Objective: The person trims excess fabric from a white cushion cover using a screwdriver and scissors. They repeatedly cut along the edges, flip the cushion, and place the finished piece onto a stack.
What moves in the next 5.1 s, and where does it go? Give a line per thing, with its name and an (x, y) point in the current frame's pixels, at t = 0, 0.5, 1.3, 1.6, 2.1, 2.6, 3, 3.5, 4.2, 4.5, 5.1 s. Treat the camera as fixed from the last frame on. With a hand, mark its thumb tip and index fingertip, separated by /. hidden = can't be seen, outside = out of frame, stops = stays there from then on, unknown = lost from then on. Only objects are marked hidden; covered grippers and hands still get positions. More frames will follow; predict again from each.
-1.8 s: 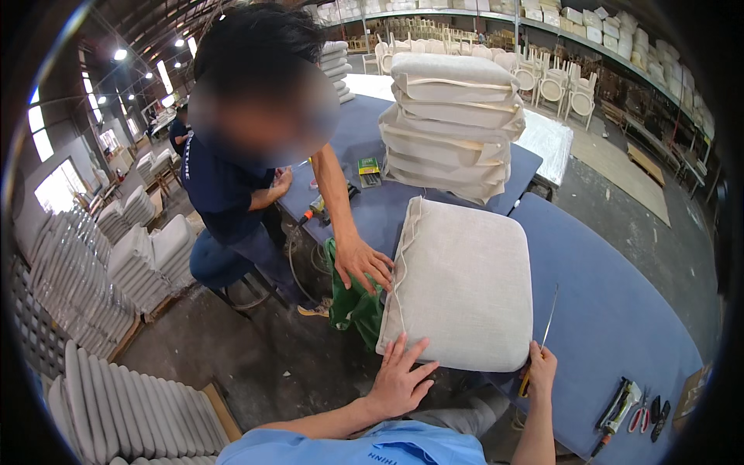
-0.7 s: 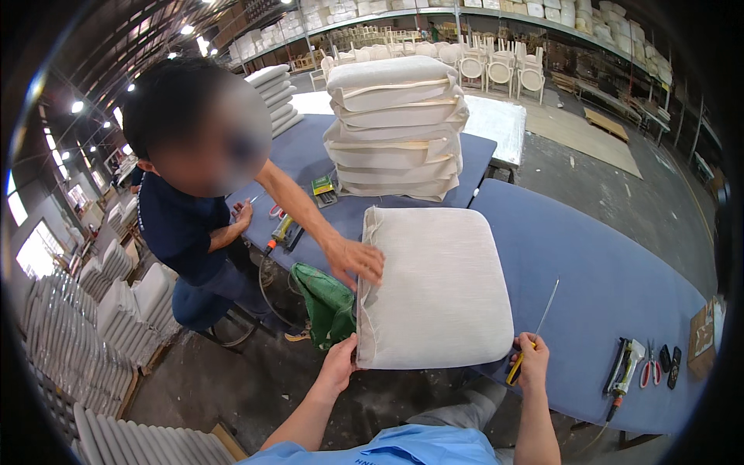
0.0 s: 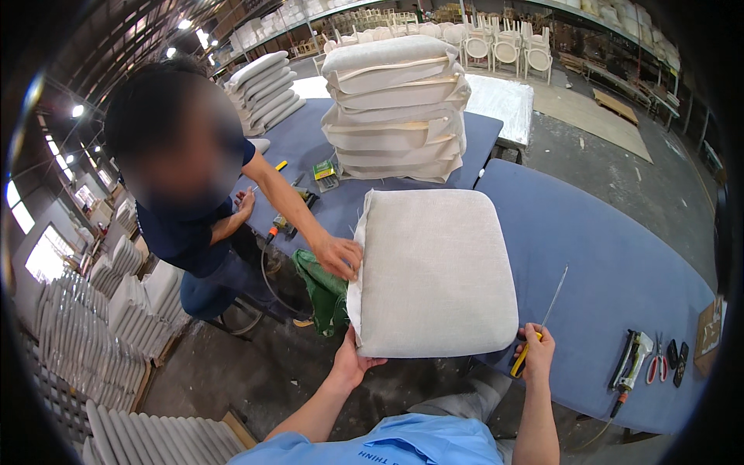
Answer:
white fabric-covered seat cushion: (434, 276) (433, 275) (433, 274) (434, 274) (432, 274) (433, 274) (435, 273) (433, 273) (432, 273) (438, 270) (480, 238)
long screwdriver with yellow and blue handle: (542, 327) (542, 327) (543, 326) (543, 325) (542, 326) (541, 324) (542, 326) (540, 324) (540, 326) (539, 322) (565, 328)
left hand: (352, 325)/(369, 322) (351, 324)/(369, 322) (352, 318)/(367, 314) (351, 319)/(366, 314) (353, 323)/(367, 318) (352, 326)/(373, 326) (352, 331)/(379, 336) (362, 321)/(355, 305) (356, 296)/(364, 292) (368, 284)/(370, 272) (444, 240)/(432, 208)
right hand: (529, 324)/(525, 327) (529, 324)/(525, 327) (529, 323)/(526, 326) (529, 323)/(526, 326) (529, 324)/(525, 327) (528, 324)/(525, 326) (528, 323)/(524, 326) (527, 322)/(524, 325) (527, 321)/(524, 323) (527, 319)/(523, 316) (550, 326)/(549, 315)

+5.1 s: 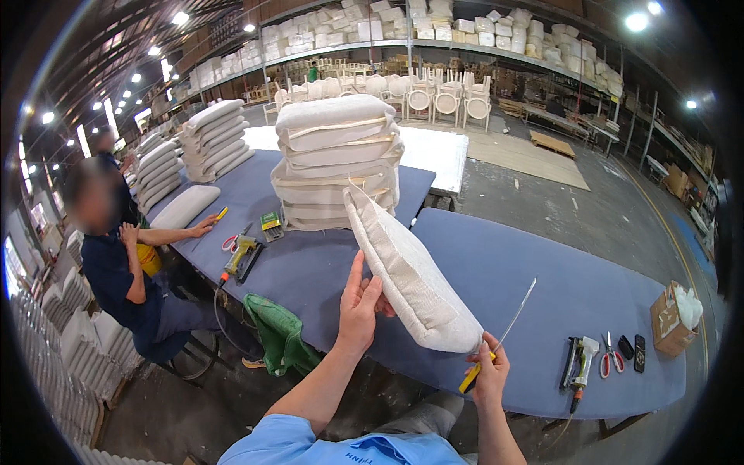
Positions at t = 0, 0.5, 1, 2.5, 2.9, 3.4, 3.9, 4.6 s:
white fabric-covered seat cushion: (409, 276) (433, 265) (456, 261) (525, 279) (519, 290) (519, 292) (528, 281) (535, 287)
long screwdriver with yellow and blue handle: (500, 344) (504, 340) (519, 338) (686, 284) (643, 259) (698, 308) (678, 319) (664, 314)
left hand: (377, 278)/(366, 252) (387, 199)/(403, 193) (418, 190)/(419, 200) (549, 288)/(550, 260) (543, 324)/(542, 296) (540, 326)/(538, 301) (544, 291)/(545, 268) (541, 299)/(536, 274)
right hand: (484, 344)/(483, 335) (497, 335)/(488, 323) (512, 331)/(502, 322) (693, 276)/(671, 288) (654, 237)/(643, 260) (696, 282)/(678, 299) (683, 296)/(663, 312) (668, 296)/(651, 310)

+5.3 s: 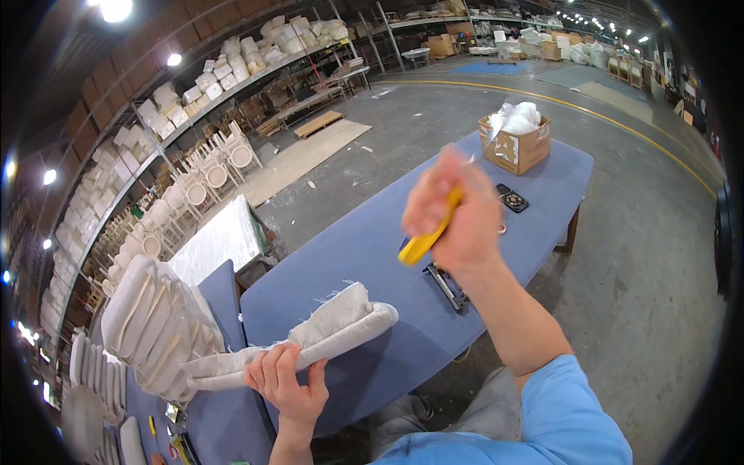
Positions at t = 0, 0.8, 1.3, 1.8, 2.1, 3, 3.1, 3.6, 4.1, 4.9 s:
white fabric-covered seat cushion: (299, 345) (293, 345) (286, 332) (280, 325) (326, 314) (339, 339) (343, 320) (352, 325) (331, 316) (357, 308)
long screwdriver with yellow and blue handle: (453, 198) (480, 237) (397, 300) (384, 256) (401, 193) (333, 245) (412, 205) (343, 201) (443, 292) (503, 259)
left hand: (323, 356)/(296, 348) (326, 350)/(301, 343) (323, 321)/(304, 306) (197, 356)/(204, 340) (300, 368)/(265, 341) (365, 345)/(324, 319) (367, 344)/(327, 319) (367, 332)/(334, 311) (289, 327)/(246, 306) (409, 356)/(362, 325)
right hand: (433, 167)/(428, 202) (468, 210)/(458, 239) (382, 265)/(379, 258) (373, 240)/(368, 237) (388, 181)/(383, 189) (329, 147)/(341, 262) (370, 65)/(375, 227) (291, 213)/(313, 248) (423, 315)/(424, 308) (461, 297)/(461, 261)

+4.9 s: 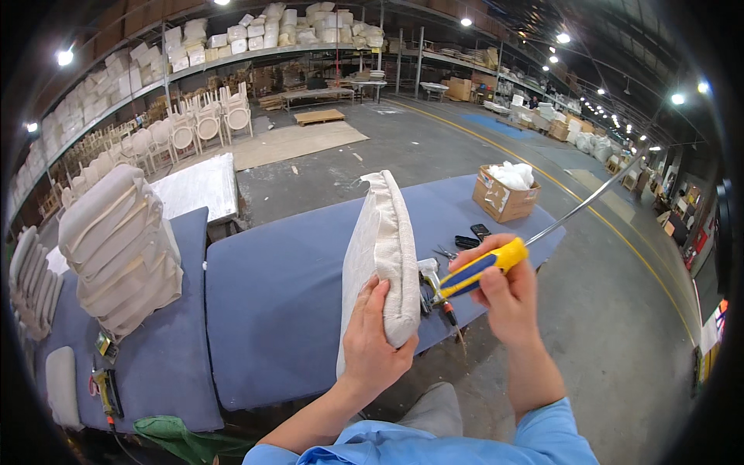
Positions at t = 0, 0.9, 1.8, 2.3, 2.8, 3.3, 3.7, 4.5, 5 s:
white fabric-covered seat cushion: (379, 267) (400, 282) (397, 255) (398, 257) (364, 274) (344, 270) (334, 269) (347, 260) (353, 258)
long screwdriver with yellow and blue handle: (523, 245) (592, 280) (532, 303) (492, 286) (485, 212) (512, 197) (381, 227) (318, 235) (275, 248)
left hand: (409, 324)/(383, 282) (447, 336)/(444, 289) (419, 304)/(408, 261) (418, 322)/(410, 277) (324, 338)/(301, 302) (301, 331)/(276, 309) (300, 324)/(274, 302) (302, 319)/(275, 297) (303, 319)/(277, 296)
right hand: (492, 263)/(489, 244) (529, 308)/(536, 277) (517, 313)/(517, 282) (465, 297)/(471, 276) (462, 218)/(454, 215) (437, 190)/(429, 185) (343, 247)/(337, 242) (285, 270)/(283, 264) (261, 290)/(263, 280)

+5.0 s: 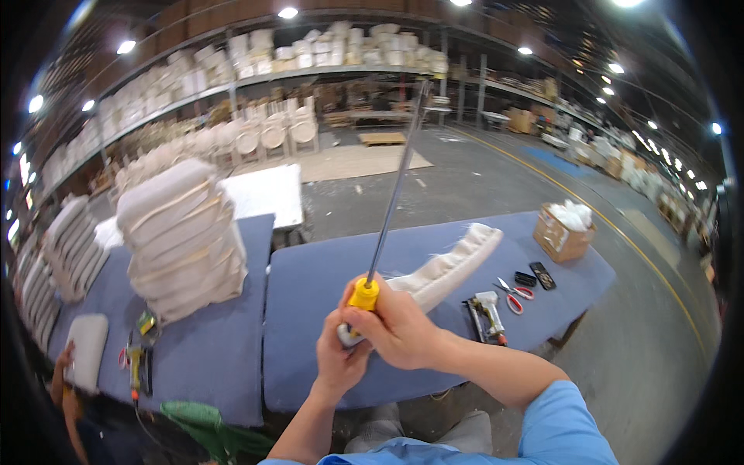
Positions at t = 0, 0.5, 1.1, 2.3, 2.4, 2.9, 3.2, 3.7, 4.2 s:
white fabric-covered seat cushion: (432, 281) (367, 311) (372, 308) (377, 309) (386, 304) (392, 300) (391, 302) (391, 304) (399, 315)
long screwdriver with yellow and blue handle: (374, 265) (576, 281) (578, 219) (523, 203) (544, 226) (537, 276) (555, 214) (503, 200) (580, 260)
left hand: (377, 334)/(355, 309) (261, 328)/(246, 300) (272, 301)/(263, 291) (274, 305)/(267, 292) (311, 298)/(314, 278) (438, 274)/(451, 259) (440, 283)/(454, 267) (443, 296)/(460, 280) (441, 314)/(448, 286)
right hand: (357, 302)/(357, 293) (549, 281)/(546, 274) (544, 209)/(533, 213) (502, 207)/(492, 216) (524, 228)/(514, 237) (521, 276)/(511, 285) (536, 212)/(521, 222) (495, 203)/(485, 217) (565, 252)/(552, 248)

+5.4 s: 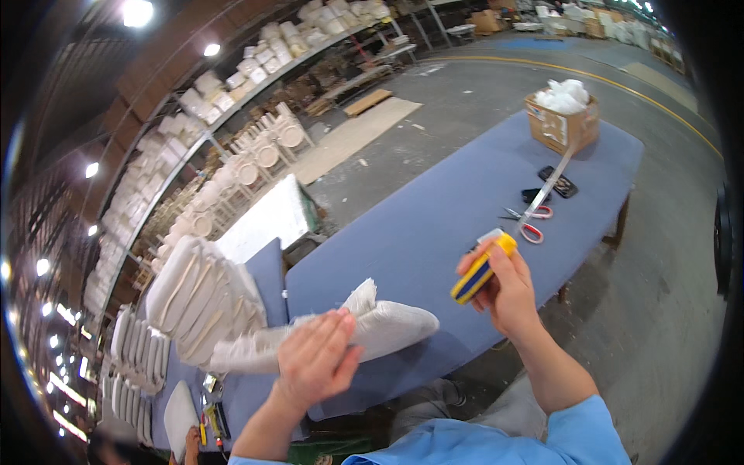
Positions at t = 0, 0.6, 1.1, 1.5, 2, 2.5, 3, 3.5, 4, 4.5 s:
white fabric-covered seat cushion: (331, 335) (327, 343) (311, 343) (287, 362) (334, 365) (342, 321) (319, 311) (312, 344) (298, 417) (293, 447)
long screwdriver with yellow and blue handle: (511, 236) (538, 246) (423, 266) (514, 233) (463, 311) (431, 274) (432, 280) hidden hidden hidden
left hand: (358, 345)/(353, 322) (354, 355)/(339, 336) (368, 354)/(346, 332) (331, 370)/(319, 341) (215, 341)/(217, 327) (240, 291)/(246, 283) (252, 286)/(257, 279) (230, 317)/(233, 310) (316, 429)/(322, 411) outside/(344, 445)
right hand: (493, 246)/(477, 254) (513, 270)/(498, 251) (420, 279)/(410, 267) (498, 246)/(476, 242) (456, 332)/(462, 331) (435, 289)/(441, 276) (436, 293)/(443, 282) (406, 301)/(414, 288) (313, 410)/(322, 400) (312, 438)/(323, 434)

